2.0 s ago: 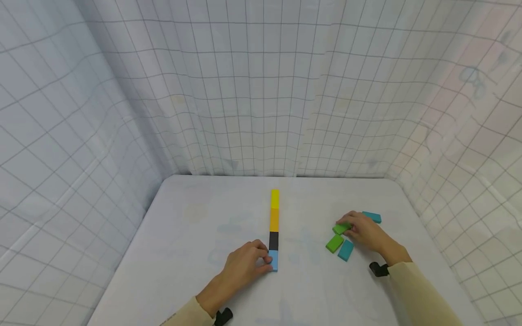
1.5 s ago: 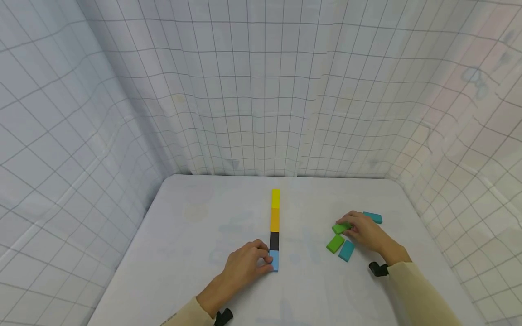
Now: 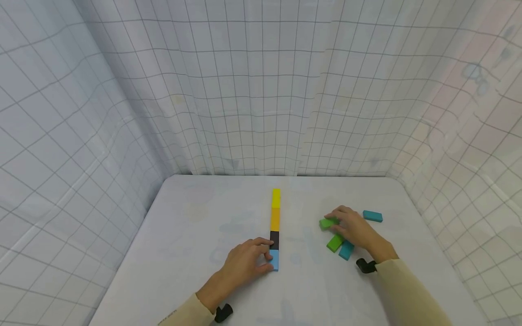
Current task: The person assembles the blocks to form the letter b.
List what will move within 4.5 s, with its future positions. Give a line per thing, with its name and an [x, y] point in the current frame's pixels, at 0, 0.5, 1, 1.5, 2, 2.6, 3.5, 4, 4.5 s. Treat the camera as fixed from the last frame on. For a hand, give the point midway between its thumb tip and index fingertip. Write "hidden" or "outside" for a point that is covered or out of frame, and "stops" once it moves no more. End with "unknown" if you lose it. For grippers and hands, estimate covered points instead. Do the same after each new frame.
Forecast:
green rectangular block: [329, 223] [321, 221] [312, 221] [303, 222] [295, 221] [291, 221] stops
right hand: [319, 224] [312, 222] [302, 223] [293, 224] [286, 222] [281, 222] stops

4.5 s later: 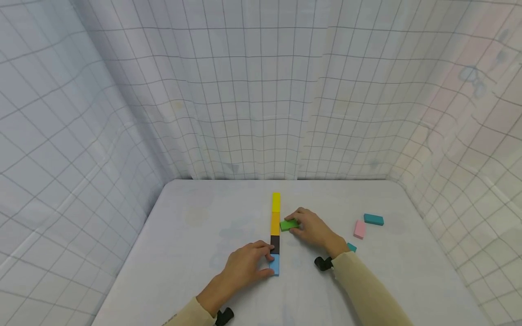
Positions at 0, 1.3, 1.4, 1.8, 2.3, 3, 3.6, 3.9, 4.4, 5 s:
right hand: [280, 226] [292, 226] [294, 227] [304, 232] [315, 241] [321, 249] [323, 250] [322, 250] [321, 248] [319, 245]

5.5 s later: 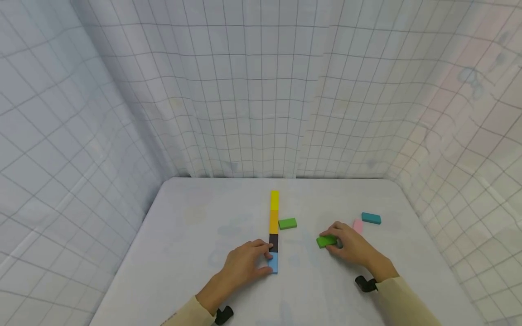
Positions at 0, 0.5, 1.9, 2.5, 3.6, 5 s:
green rectangular block: [326, 241] [323, 240] [313, 230] [308, 227] stops
right hand: [315, 243] [312, 241] [302, 231] [298, 228] stops

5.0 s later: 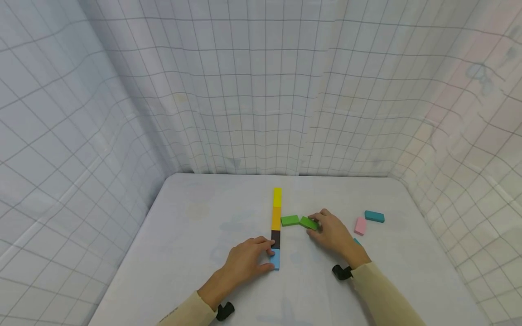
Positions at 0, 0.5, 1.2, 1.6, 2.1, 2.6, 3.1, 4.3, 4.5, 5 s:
teal rectangular block: [356, 242] [354, 244] [350, 246] [349, 246] [331, 245] [321, 245] stops
right hand: [300, 225] [310, 230] [333, 245] [331, 245] [316, 246] [308, 247] [310, 246] stops

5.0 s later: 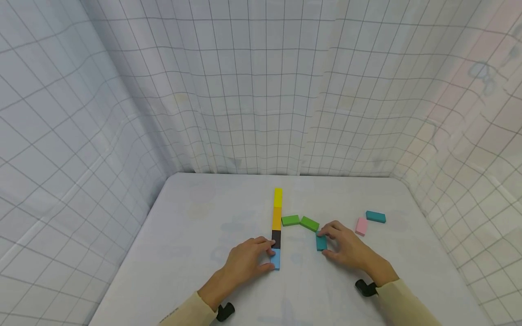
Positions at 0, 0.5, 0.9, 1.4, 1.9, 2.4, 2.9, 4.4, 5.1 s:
right hand: [312, 245] [313, 245] [313, 244] [319, 239] [332, 232] [343, 226] [348, 227] [348, 232] [347, 233]

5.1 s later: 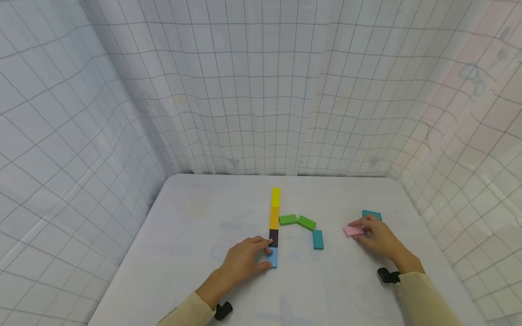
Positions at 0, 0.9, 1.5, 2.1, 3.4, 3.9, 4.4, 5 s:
pink rectangular block: [354, 231] [353, 232] [350, 233] [346, 231] [331, 234] [324, 238] [314, 244] [306, 251]
right hand: [343, 232] [341, 234] [340, 235] [335, 233] [322, 237] [313, 241] [305, 247] [297, 253]

